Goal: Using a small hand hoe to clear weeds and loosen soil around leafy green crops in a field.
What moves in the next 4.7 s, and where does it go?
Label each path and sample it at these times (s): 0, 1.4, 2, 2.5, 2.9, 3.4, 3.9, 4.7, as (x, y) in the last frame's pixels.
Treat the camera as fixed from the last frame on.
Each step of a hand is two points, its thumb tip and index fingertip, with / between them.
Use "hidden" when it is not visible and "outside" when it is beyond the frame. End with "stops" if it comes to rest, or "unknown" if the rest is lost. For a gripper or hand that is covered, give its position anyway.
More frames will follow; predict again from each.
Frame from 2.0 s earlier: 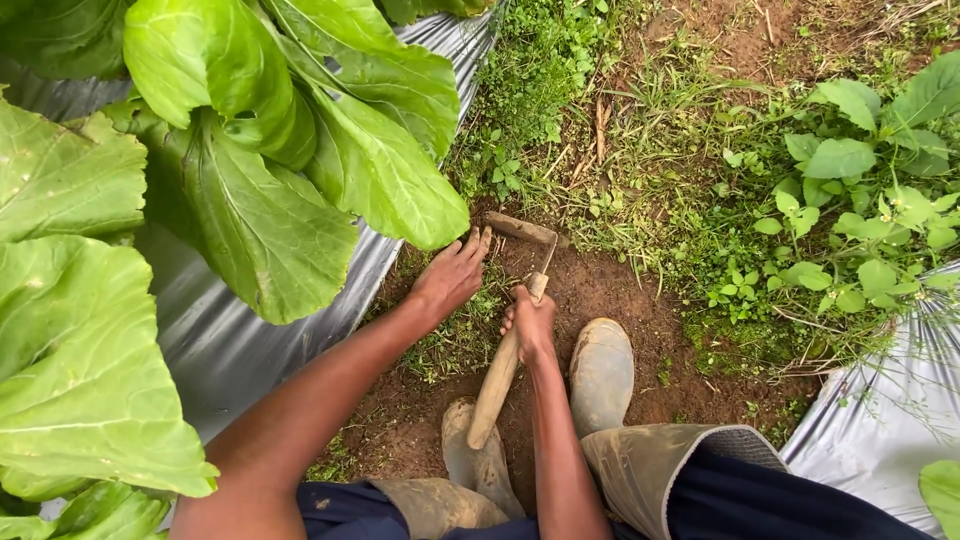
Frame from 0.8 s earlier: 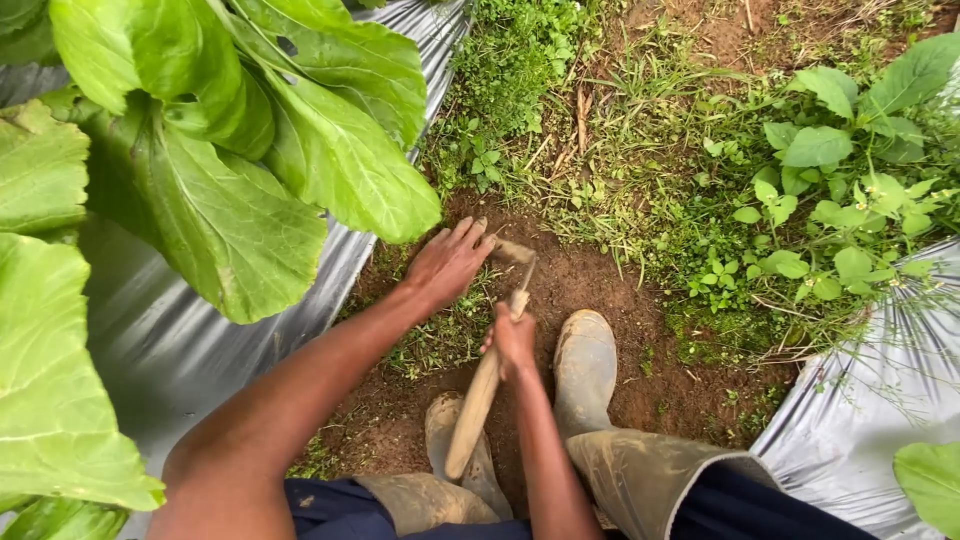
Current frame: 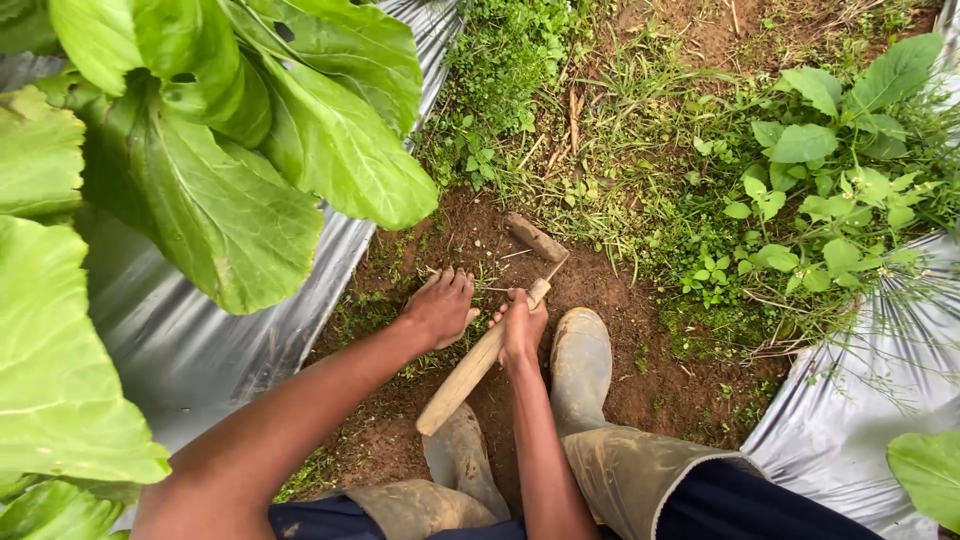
small hand hoe with wooden handle: (507, 326) (509, 291) (506, 273) (498, 293) (500, 289) (517, 277) (504, 294) (502, 295)
left hand: (470, 311)/(468, 287) (443, 236)/(461, 214) (452, 217)/(459, 209) (460, 219)/(488, 189) (473, 205)/(479, 189) (460, 195)/(466, 205) (447, 221)/(459, 221) (472, 243)/(478, 220)
right hand: (511, 291)/(515, 295) (507, 250)/(507, 260) (513, 232)/(507, 240) (499, 252)/(498, 264) (500, 252)/(500, 261) (517, 241)/(515, 252) (505, 252)/(504, 261) (500, 254)/(503, 267)

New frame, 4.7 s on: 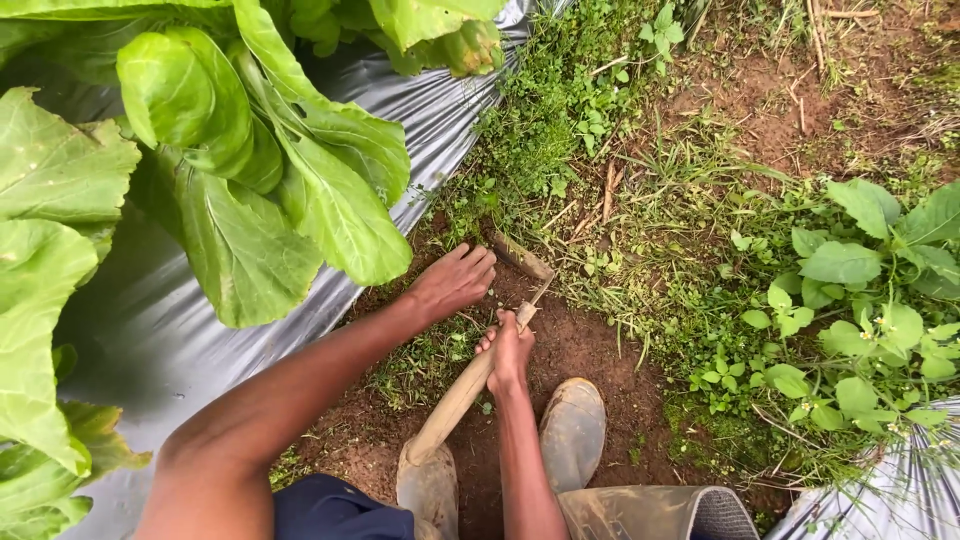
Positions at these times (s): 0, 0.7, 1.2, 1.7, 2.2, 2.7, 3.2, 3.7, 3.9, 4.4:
small hand hoe with wooden handle: (494, 349) (506, 343) (504, 344) (475, 335) (463, 328) (445, 316) (448, 333) (464, 336) (501, 309) (512, 311)
left hand: (475, 294)/(487, 271) (477, 252)/(481, 246) (463, 257)/(476, 261) (442, 307)/(453, 301) (470, 234)/(471, 219) (452, 216)/(450, 218) (429, 224)/(427, 226) (425, 214)/(422, 216) stops
right hand: (500, 309)/(500, 323) (513, 309)/(514, 321) (511, 308)/(512, 319) (480, 294)/(475, 312) (493, 274)/(471, 297) (473, 262)/(450, 284) (464, 285)/(449, 307) (483, 289)/(468, 310) (512, 267)/(503, 282) (516, 274)/(508, 281)

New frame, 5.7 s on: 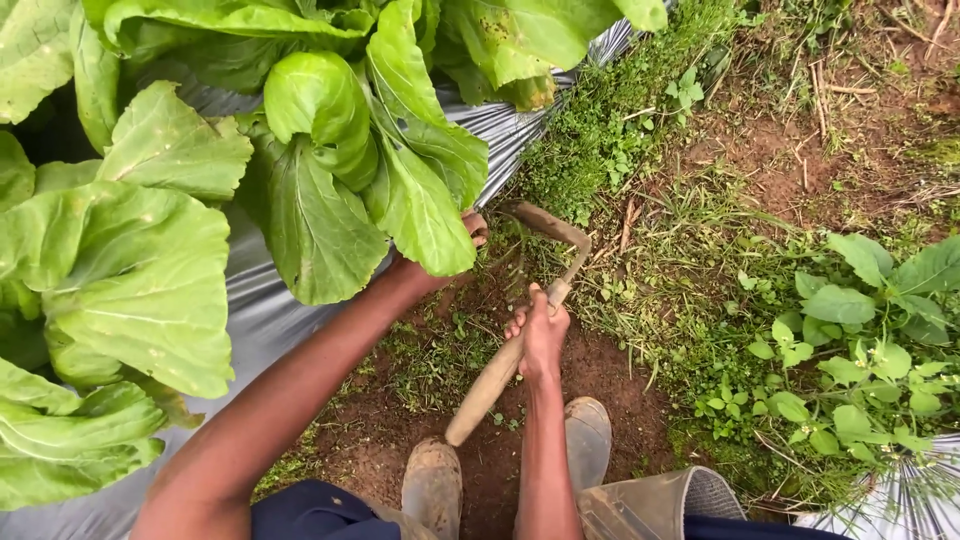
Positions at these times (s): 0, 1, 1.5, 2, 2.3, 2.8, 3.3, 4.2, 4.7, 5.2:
small hand hoe with wooden handle: (531, 326) (535, 336) (493, 331) (488, 330) (484, 330) (484, 332) (471, 344) (476, 349) stops
left hand: (472, 237)/(468, 237) (436, 351)/(448, 358) (458, 285)/(473, 271) (470, 266)/(482, 258) (470, 249)/(483, 245) (453, 281)/(478, 276) (461, 309)/(465, 310) (449, 314)/(464, 319) (448, 329)/(461, 329) (449, 285)/(481, 264)
right hand: (535, 288)/(529, 299) (540, 298)/(540, 312) (521, 284)/(500, 307) (513, 284)/(492, 306) (508, 284)/(488, 304) (507, 286)/(490, 306) (493, 301)/(474, 323) (497, 307)/(481, 326) stops

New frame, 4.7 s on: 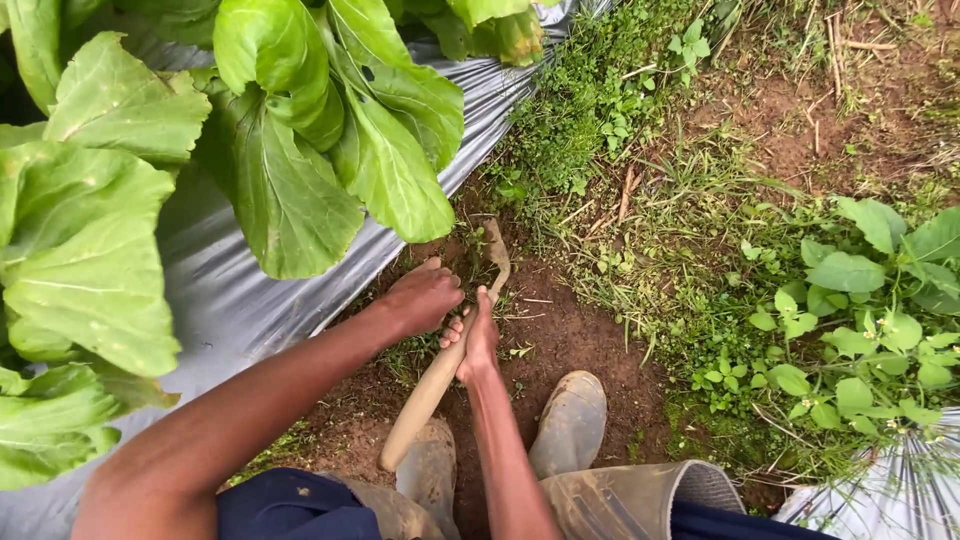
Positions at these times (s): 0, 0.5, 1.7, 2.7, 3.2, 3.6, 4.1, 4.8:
small hand hoe with wooden handle: (463, 334) (463, 331) (448, 349) (496, 324) (451, 334) (454, 328) (445, 342) (482, 328)
left hand: (435, 305)/(448, 304) (433, 259)/(466, 236) (431, 243)/(441, 232) (432, 271)/(439, 274) (436, 297)/(442, 302) (438, 299)/(437, 300) (441, 279)/(456, 268) (515, 264)/(502, 182)
right hand: (482, 291)/(466, 312) (485, 285)/(469, 306) (468, 311)/(449, 329) (526, 292)/(505, 309) (473, 297)/(453, 317) (479, 288)/(460, 308) (465, 303)/(448, 321) (489, 300)/(487, 312)

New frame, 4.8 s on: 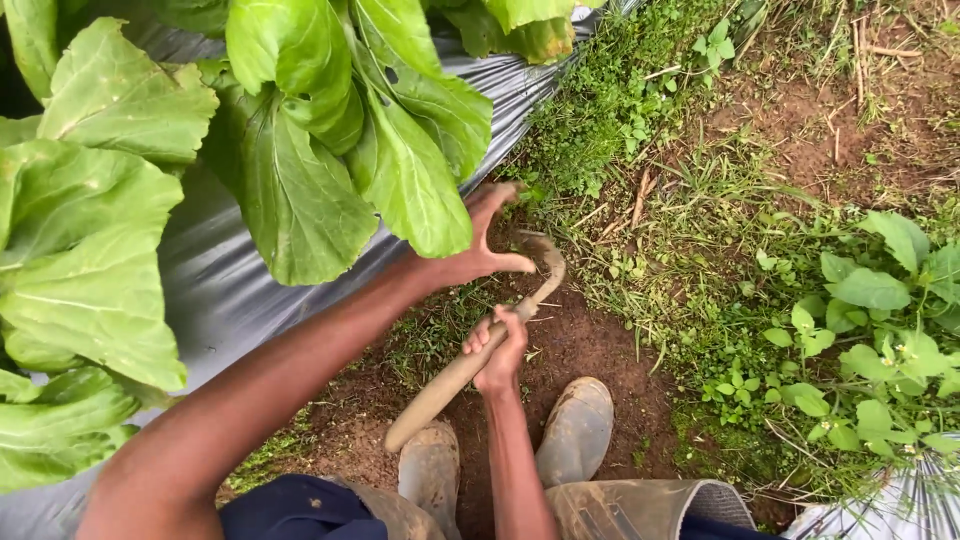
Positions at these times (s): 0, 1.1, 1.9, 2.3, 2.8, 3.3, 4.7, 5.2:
small hand hoe with wooden handle: (494, 334) (485, 338) (524, 286) (523, 283) (543, 289) (546, 294) (514, 302) (499, 301)
left hand: (534, 272)/(521, 187) (506, 263)/(495, 262) (524, 221)/(533, 208) (516, 174)/(527, 160) (510, 193)/(501, 195) (515, 193)/(504, 198) (525, 211)/(516, 208) (520, 195)/(527, 177)
right hand: (501, 306)/(500, 318) (498, 315)/(497, 324) (536, 249)/(530, 259) (531, 240)/(529, 252) (549, 254)/(545, 263) (552, 264)/(549, 265) (521, 261)/(518, 279) (523, 255)/(505, 276)

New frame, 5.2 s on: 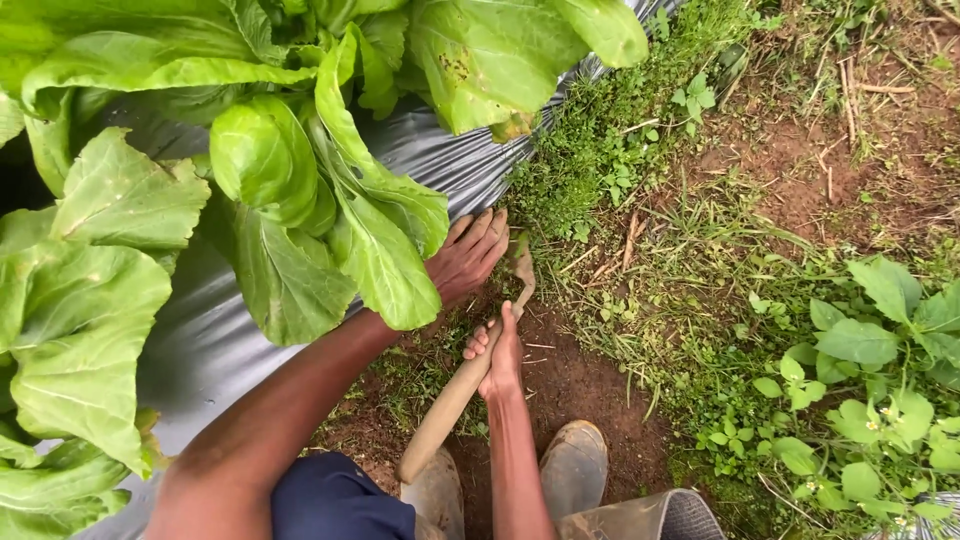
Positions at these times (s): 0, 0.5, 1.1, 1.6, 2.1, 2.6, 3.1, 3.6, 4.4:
small hand hoe with wooden handle: (486, 348) (497, 330) (482, 339) (489, 346) (479, 365) (528, 351) (489, 362) (481, 394) (467, 369)
left hand: (501, 249)/(507, 231) (495, 242)/(486, 241) (488, 235)/(492, 224) (499, 241)/(490, 243) (507, 265)/(500, 260) (477, 300)/(471, 306) (460, 363)/(474, 353) (455, 309)/(485, 295) (459, 361)/(449, 351)
right hand: (509, 303)/(492, 323) (520, 286)/(505, 304) (498, 298)/(485, 314) (505, 299)/(495, 320) (490, 326)/(479, 343) (543, 317)/(533, 333) (498, 322)/(489, 338) (495, 360)/(486, 378) (484, 326)/(477, 351)

